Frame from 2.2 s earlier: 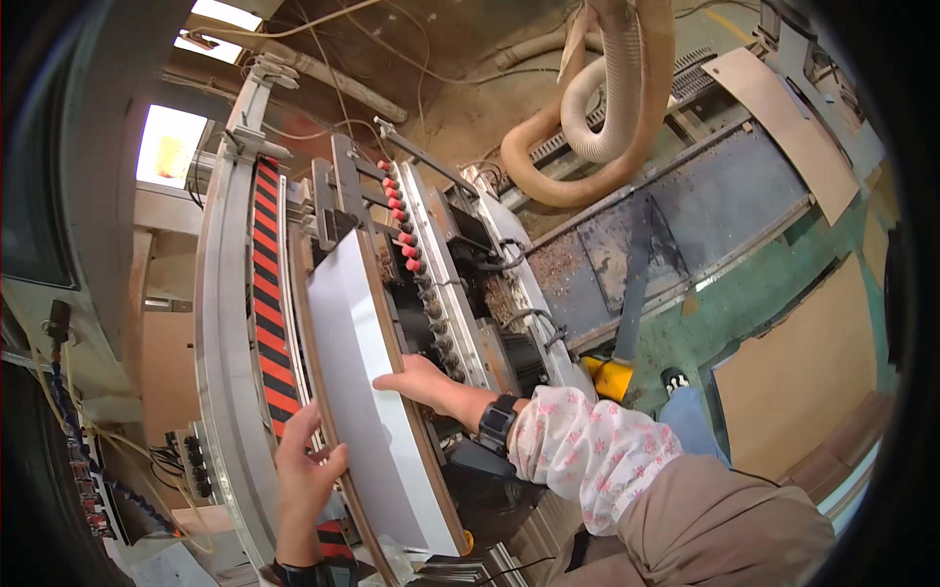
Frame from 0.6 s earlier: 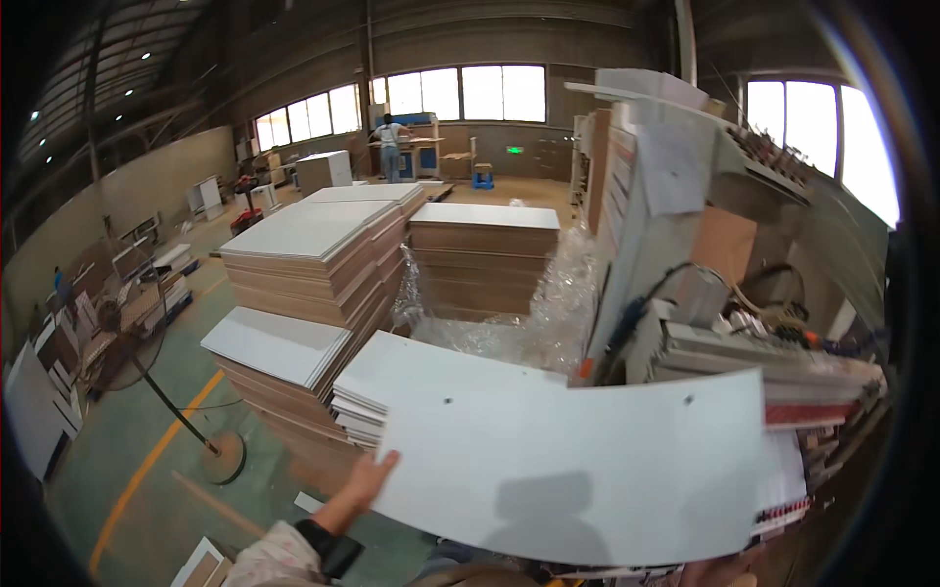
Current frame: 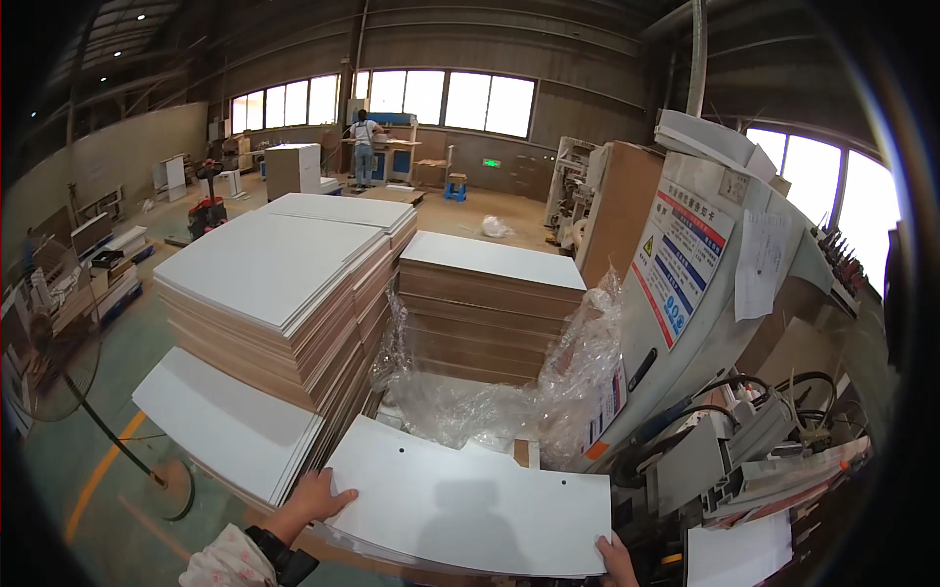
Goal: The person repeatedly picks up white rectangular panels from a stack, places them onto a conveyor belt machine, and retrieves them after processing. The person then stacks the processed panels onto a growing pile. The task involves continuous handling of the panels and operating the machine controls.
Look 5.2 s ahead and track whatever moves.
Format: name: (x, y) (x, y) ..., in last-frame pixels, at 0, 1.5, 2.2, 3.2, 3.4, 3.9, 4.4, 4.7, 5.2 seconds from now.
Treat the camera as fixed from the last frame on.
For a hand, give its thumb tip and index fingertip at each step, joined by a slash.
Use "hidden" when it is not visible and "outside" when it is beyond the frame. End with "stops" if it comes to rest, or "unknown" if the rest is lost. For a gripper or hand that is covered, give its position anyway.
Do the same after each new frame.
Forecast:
white rectangular panel: (470, 506) (581, 517) stops
white rectangular panel: (492, 260) (490, 261) (500, 267) (591, 320) (685, 482) outside (736, 554) stops
left hand: (351, 492)/(322, 471) (403, 257)/(391, 261) (413, 267)/(413, 269) (425, 422)/(432, 421) (542, 504)/(544, 501) outside (670, 576)/(664, 578) (683, 564)/(674, 571) (690, 560)/(681, 559)
right hand: (599, 541)/(597, 531) (578, 297)/(587, 294) (577, 294)/(575, 302) (609, 426)/(619, 400) outside/(708, 568) outside (749, 576)/(744, 584) (755, 570)/(751, 577) outside

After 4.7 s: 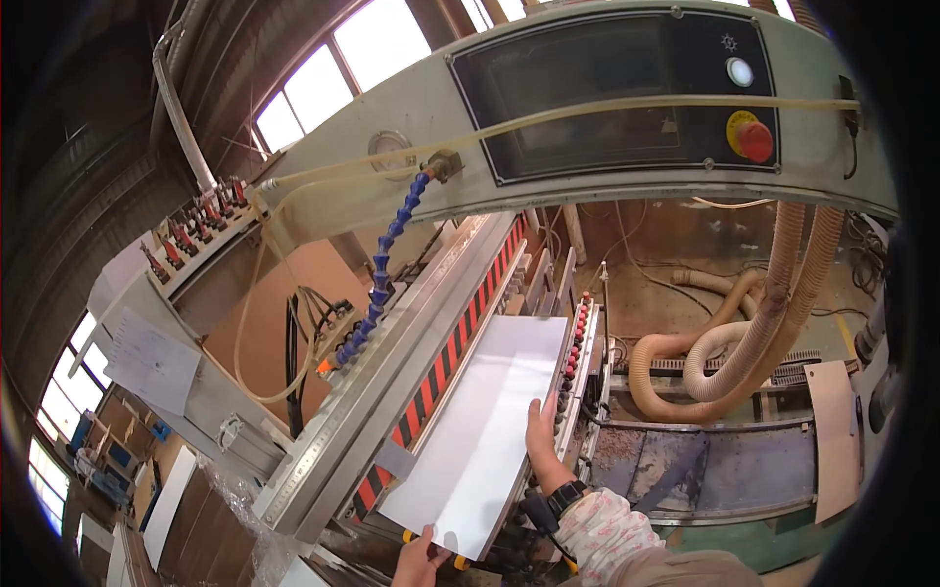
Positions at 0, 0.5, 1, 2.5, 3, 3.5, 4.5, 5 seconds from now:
white rectangular panel: (482, 426) (478, 432) (482, 431) (498, 433) (489, 428) (491, 425) (481, 429) (490, 408)
left hand: (422, 529)/(435, 530) (414, 526)/(422, 522) (403, 524)/(417, 522) unknown
right hand: (534, 400)/(553, 390) (545, 447)/(555, 430) (526, 449)/(540, 430) (536, 438)/(558, 416) (513, 442)/(542, 422) (648, 430)/(639, 430) (666, 443)/(658, 445) (621, 473)/(613, 474)

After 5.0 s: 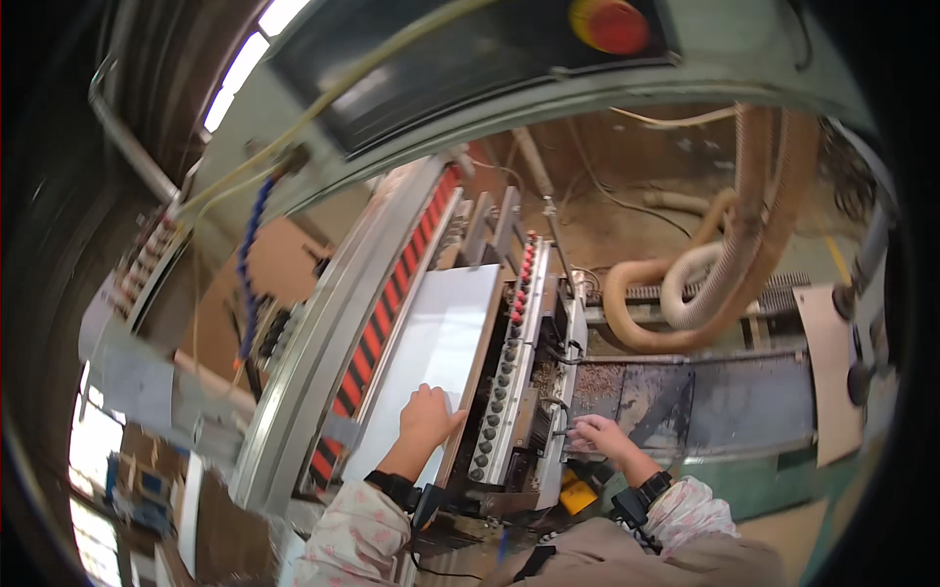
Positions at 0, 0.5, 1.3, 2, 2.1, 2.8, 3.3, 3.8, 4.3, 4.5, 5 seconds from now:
white rectangular panel: hidden (469, 385) (451, 376) (452, 378) (450, 379) (591, 394) (658, 387) (547, 470) outside outside outside
white rectangular panel: (433, 367) (427, 362) (397, 365) (387, 354) (385, 355) (431, 368) (424, 375) (422, 398) stops
left hand: (462, 415)/(438, 406) (443, 408)/(432, 387) (403, 394)/(394, 375) (384, 395)/(386, 346) (381, 393)/(382, 344) (456, 419)/(447, 383) (474, 409)/(469, 382) (453, 570)/(469, 544) outside outside outside
right hand: (580, 424)/(575, 424) (525, 435)/(522, 434) (474, 371)/(460, 370) (460, 361)/(460, 365) (459, 363)/(459, 367) (656, 410)/(650, 394) (727, 394)/(702, 382) (641, 455)/(656, 412) (412, 562)/(412, 521) (397, 546)/(382, 522) (351, 536)/(358, 523)

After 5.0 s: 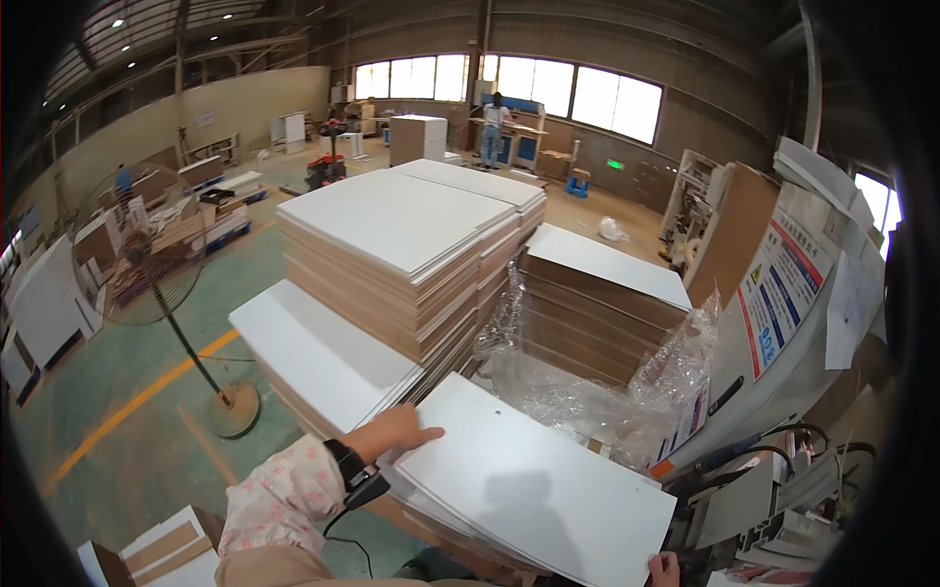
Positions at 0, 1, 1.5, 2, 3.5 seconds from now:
stack of drilled white panels: (507, 521) (517, 500) (518, 506) (524, 500) (539, 477)
left hand: (443, 431)/(408, 421) (381, 445)/(377, 466) (356, 458)/(369, 479) (366, 444)/(384, 462) (382, 397)/(412, 408)
right hand: (652, 560)/(653, 554) (653, 532)/(642, 541) (646, 542)/(637, 549) (653, 533)/(633, 544) (696, 516)/(687, 501)

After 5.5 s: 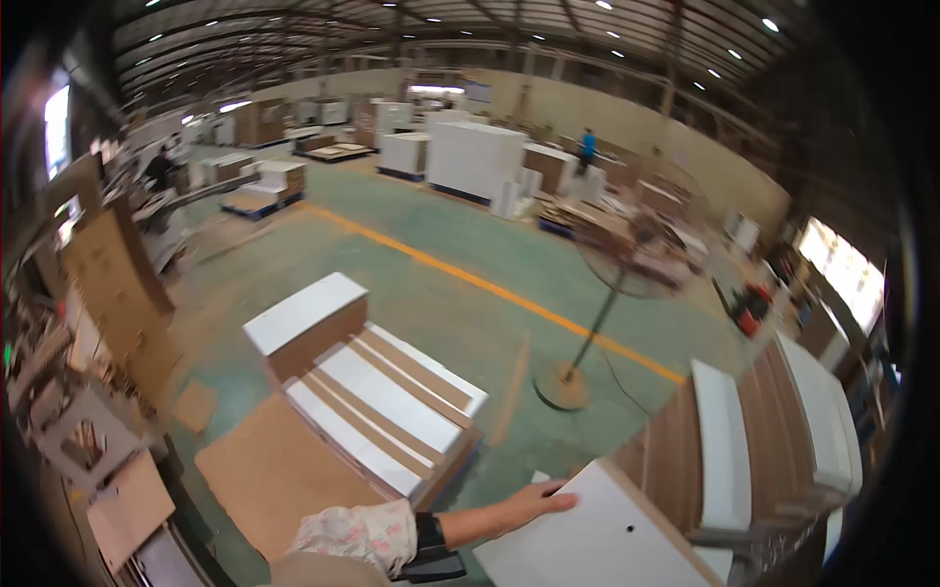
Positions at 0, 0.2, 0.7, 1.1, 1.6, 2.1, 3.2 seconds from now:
stack of drilled white panels: (602, 546) (428, 507) (310, 385) (270, 382) (267, 335) (273, 332) (299, 312)
left hand: (579, 499)/(580, 491) (371, 462)/(385, 476) (200, 409)/(217, 422) (171, 394)/(187, 414) (196, 364)/(209, 375) (205, 358)/(220, 365) (230, 341)/(247, 354)
right hand: (697, 584)/(685, 577) (626, 519)/(611, 516) (424, 406)/(418, 420) (360, 360)/(375, 377) (332, 291)/(335, 304) (333, 293)/(346, 304) (357, 274)/(362, 291)

